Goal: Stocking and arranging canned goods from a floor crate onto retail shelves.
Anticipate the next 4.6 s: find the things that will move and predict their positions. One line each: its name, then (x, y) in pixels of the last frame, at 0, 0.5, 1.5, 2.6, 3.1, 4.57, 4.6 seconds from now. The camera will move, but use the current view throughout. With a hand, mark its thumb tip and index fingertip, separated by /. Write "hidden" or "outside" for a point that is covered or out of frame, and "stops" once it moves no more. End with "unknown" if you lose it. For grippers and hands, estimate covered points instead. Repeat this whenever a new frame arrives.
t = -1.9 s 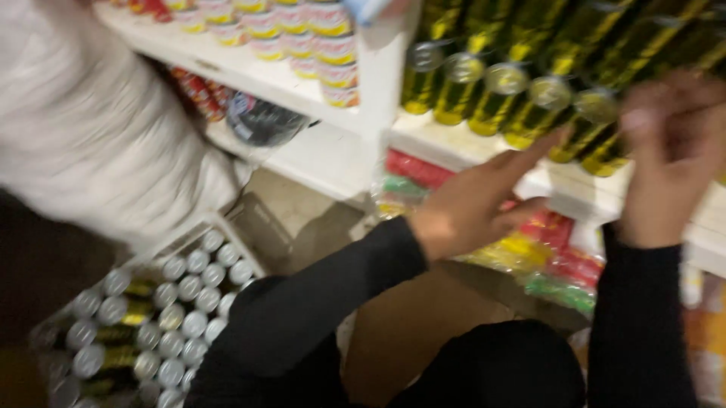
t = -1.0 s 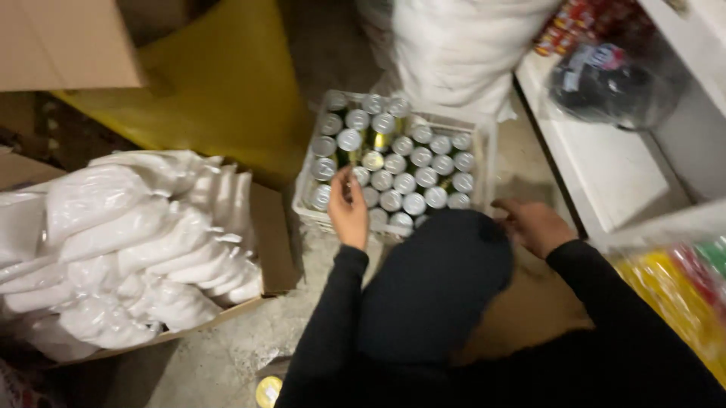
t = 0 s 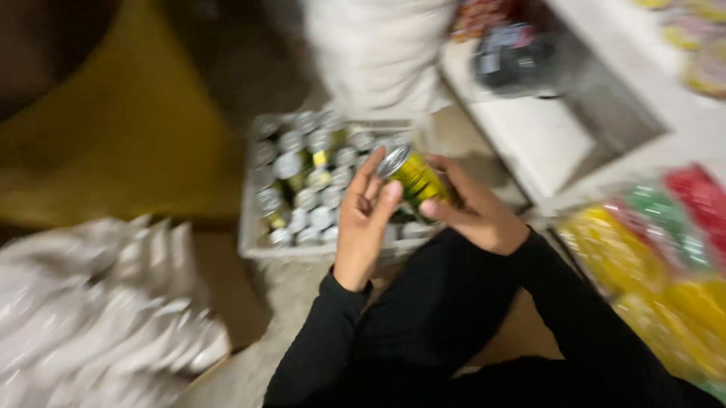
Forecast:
yellow-green can of dry peas: (415, 179) outside outside outside stops
yellow-green can of dry peas: (273, 207) (273, 207) (273, 207) (273, 207) (273, 207) (415, 180) (437, 180)
left hand: (398, 191)/(385, 154) outside outside outside (427, 247)/(423, 237) (423, 218)/(396, 183) (443, 219)/(417, 180)
right hand: (420, 213)/(419, 167) outside outside outside (415, 228)/(403, 212) (438, 183)/(416, 171) (459, 185)/(438, 170)

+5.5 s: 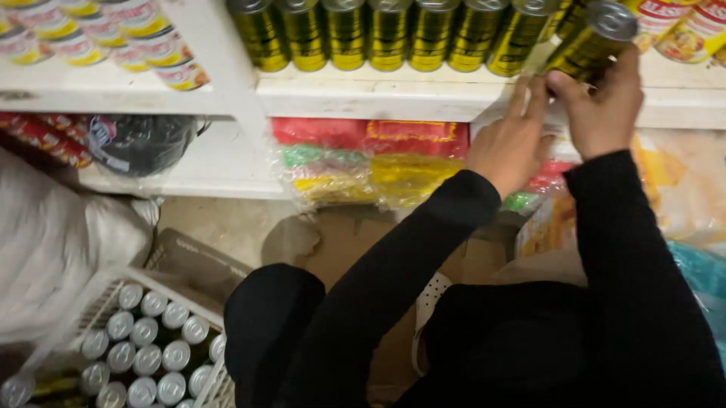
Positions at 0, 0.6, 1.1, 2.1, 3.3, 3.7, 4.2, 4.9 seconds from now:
yellow-green can of dry peas: (590, 48) (580, 23) (582, 27) hidden hidden hidden hidden (567, 44)
yellow-green can of dry peas: hidden hidden hidden hidden outside outside (122, 375) (591, 99)
left hand: (548, 141)/(538, 76) (544, 103)/(546, 58) (554, 99)/(543, 66) (374, 227)/(364, 198) outside outside outside/(95, 375) (554, 161)/(547, 105)
right hand: (552, 82)/(586, 47) (562, 66)/(607, 26) (561, 69)/(607, 30) (380, 141)/(375, 120) outside outside (138, 368)/(121, 349) (558, 124)/(589, 87)

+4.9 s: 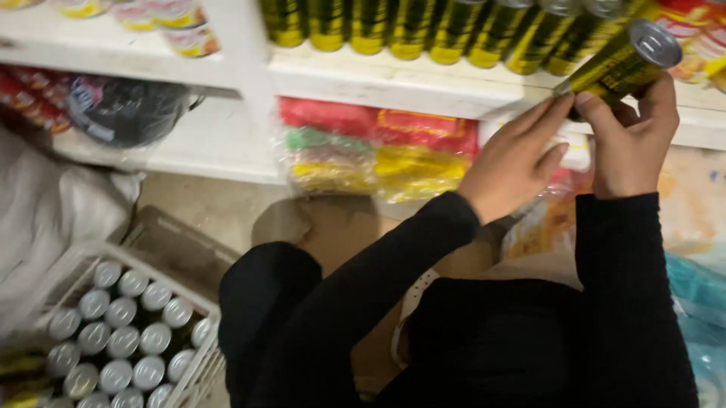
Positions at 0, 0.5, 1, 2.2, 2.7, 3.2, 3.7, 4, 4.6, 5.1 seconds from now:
yellow-green can of dry peas: (618, 68) (620, 35) (619, 43) hidden hidden hidden hidden hidden hidden hidden
yellow-green can of dry peas: outside outside outside outside outside outside outside (54, 401) (189, 193) outside
left hand: (561, 143)/(559, 87) (577, 130)/(586, 64) (576, 116)/(584, 68) (217, 310)/(188, 298) outside outside outside outside (196, 225)/(103, 171) (364, 28)/outside
right hand: (567, 108)/(599, 73) (596, 71)/(636, 46) (590, 84)/(631, 58) (204, 297)/(180, 284) outside outside outside/(89, 399) (62, 362)/(51, 386) (259, 195)/(231, 150) (383, 65)/outside

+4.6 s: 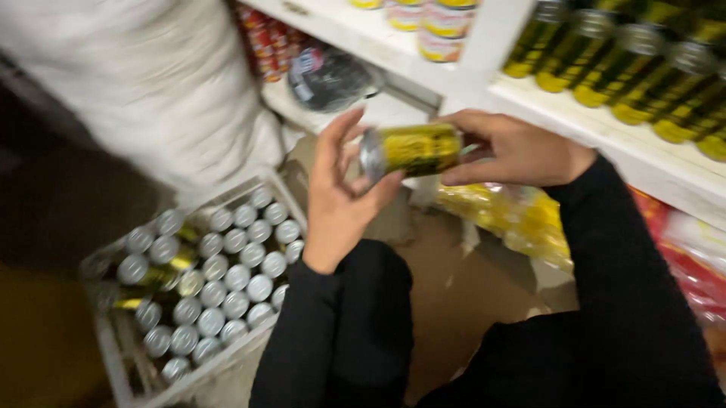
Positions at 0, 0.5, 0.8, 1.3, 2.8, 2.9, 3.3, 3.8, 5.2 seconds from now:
yellow-green can of dry peas: (413, 151) (632, 35) (633, 2) outside hidden hidden hidden hidden hidden
yellow-green can of dry peas: (172, 254) (172, 254) (172, 254) (172, 254) (172, 254) (172, 254) (172, 254) (177, 281) (480, 92)
left hand: (398, 177)/(359, 113) (620, 71)/outside (539, 44)/(543, 19) (532, 86)/(521, 26) (497, 137)/(487, 85) (453, 162)/(439, 118) (243, 275)/(233, 264) (177, 293)/(168, 286) (479, 146)/(434, 94)
right hand: (443, 175)/(428, 133) (602, 107)/(616, 40) (606, 27)/(635, 1) (546, 18)/outside unknown

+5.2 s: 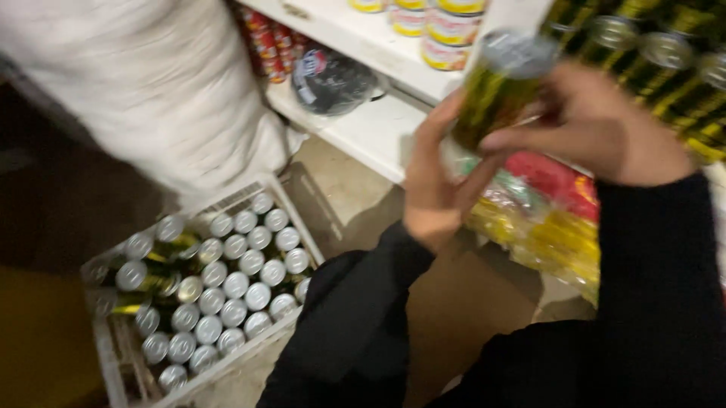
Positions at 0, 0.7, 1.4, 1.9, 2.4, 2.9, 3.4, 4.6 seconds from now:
yellow-green can of dry peas: (499, 91) (636, 7) (633, 12) hidden hidden hidden hidden (637, 13)
yellow-green can of dry peas: (145, 279) (145, 279) (145, 279) (145, 279) (145, 279) (149, 293) (179, 269) (713, 28)
left hand: (497, 151)/(447, 94) (592, 88)/(590, 20) (603, 96)/(596, 20) (445, 178)/(438, 145) (234, 293)/(230, 283) (175, 286)/(140, 283) (188, 281)/(166, 269) (645, 115)/(664, 46)
right hand: (496, 149)/(487, 96) (639, 33)/(668, 4) (646, 32)/(672, 14) (527, 93)/(534, 39) (250, 278)/(241, 260) (241, 291)/(224, 276) (207, 293)/(203, 265) (698, 63)/outside

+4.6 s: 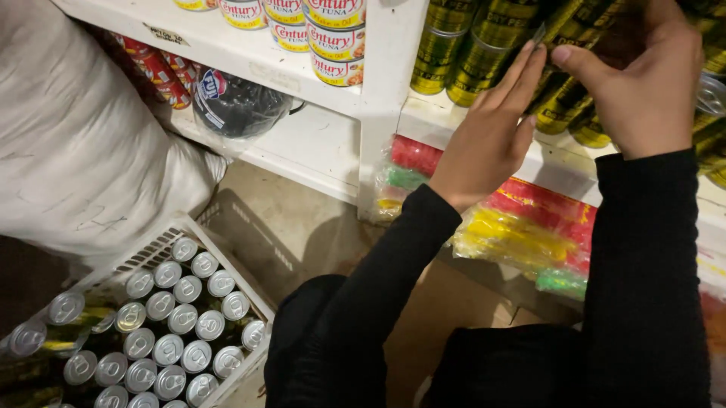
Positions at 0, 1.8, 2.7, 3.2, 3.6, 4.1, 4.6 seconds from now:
yellow-green can of dry peas: (79, 312) (79, 312) (79, 312) (113, 301) (109, 310) (40, 341) (199, 218)
left hand: (535, 119)/(537, 52) (345, 211)/(321, 178) (103, 327)/(85, 322) (132, 310)/(120, 304) (130, 323)/(127, 313) (166, 310)/(141, 303) (308, 214)/(251, 188)
right hand: (572, 63)/(604, 18) (347, 168)/(355, 135) (181, 299)/(170, 283) (164, 294)/(172, 275) (158, 276)/(165, 268) (133, 270)/(105, 262) (306, 206)/(296, 157)

